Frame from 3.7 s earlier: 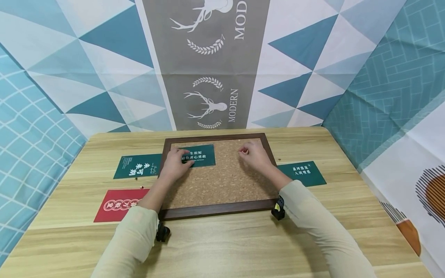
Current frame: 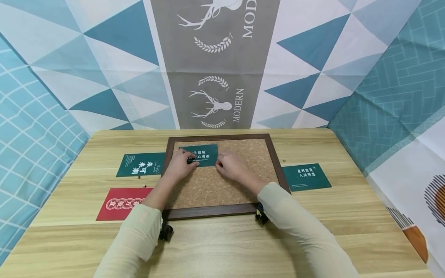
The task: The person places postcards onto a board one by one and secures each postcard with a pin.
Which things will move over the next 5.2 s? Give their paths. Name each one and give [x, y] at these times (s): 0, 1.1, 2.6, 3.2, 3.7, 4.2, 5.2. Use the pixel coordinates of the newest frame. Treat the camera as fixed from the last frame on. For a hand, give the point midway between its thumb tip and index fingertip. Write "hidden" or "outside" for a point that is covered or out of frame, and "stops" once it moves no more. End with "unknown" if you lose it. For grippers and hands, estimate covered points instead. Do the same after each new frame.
left hand: [192, 160] [192, 160] [192, 160] [192, 160] [192, 160] [192, 160] [178, 157]
right hand: [213, 165] [212, 165] [212, 165] [212, 164] [212, 164] [212, 164] [223, 160]

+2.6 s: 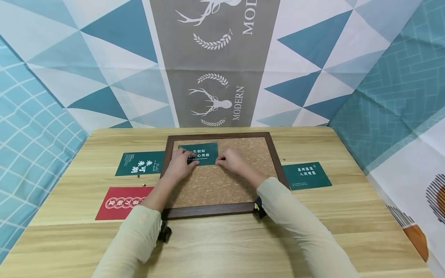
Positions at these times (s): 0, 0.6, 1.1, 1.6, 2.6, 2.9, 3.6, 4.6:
left hand: [191, 159] [192, 159] [192, 159] [192, 159] [177, 156] [172, 158] [167, 160] [164, 160]
right hand: [211, 164] [212, 163] [212, 163] [212, 163] [223, 159] [229, 157] [246, 153] [268, 153]

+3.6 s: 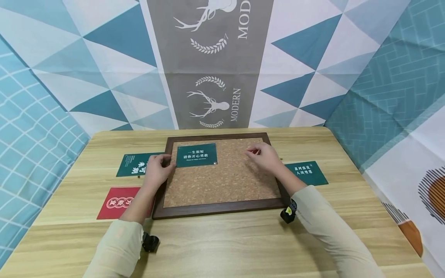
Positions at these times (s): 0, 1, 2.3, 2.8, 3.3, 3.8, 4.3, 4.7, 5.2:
right hand: [243, 153] [264, 152] [297, 155] [305, 159] [310, 163] [313, 165] [312, 165] [313, 164] [313, 158]

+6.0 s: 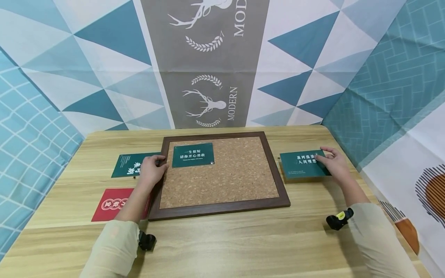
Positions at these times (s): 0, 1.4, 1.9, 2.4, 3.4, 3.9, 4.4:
green postcard with white Chinese text: [305, 164] [287, 152] [279, 150] [271, 149] [258, 148] [252, 148] [248, 148]
right hand: [316, 151] [299, 140] [291, 137] [282, 136] [268, 135] [263, 135] [259, 135]

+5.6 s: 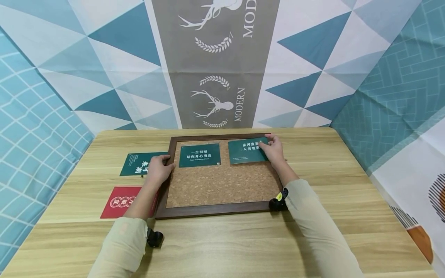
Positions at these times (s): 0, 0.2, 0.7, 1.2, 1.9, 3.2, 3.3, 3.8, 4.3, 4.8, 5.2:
right hand: [259, 139] [259, 139] [256, 138] [253, 138] [253, 142] [253, 144] [253, 143] [262, 141] [274, 143] [281, 150] [284, 156]

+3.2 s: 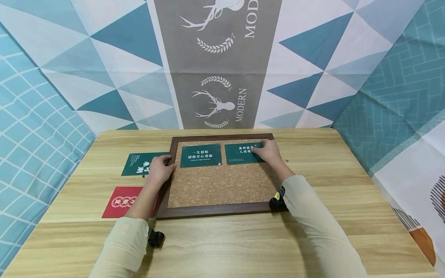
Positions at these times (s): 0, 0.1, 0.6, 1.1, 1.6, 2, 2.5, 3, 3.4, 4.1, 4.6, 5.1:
right hand: [254, 144] [254, 143] [263, 141] [275, 144] [283, 151] [286, 156] [287, 160] [287, 161] [286, 161] [285, 160] [286, 156] [284, 155]

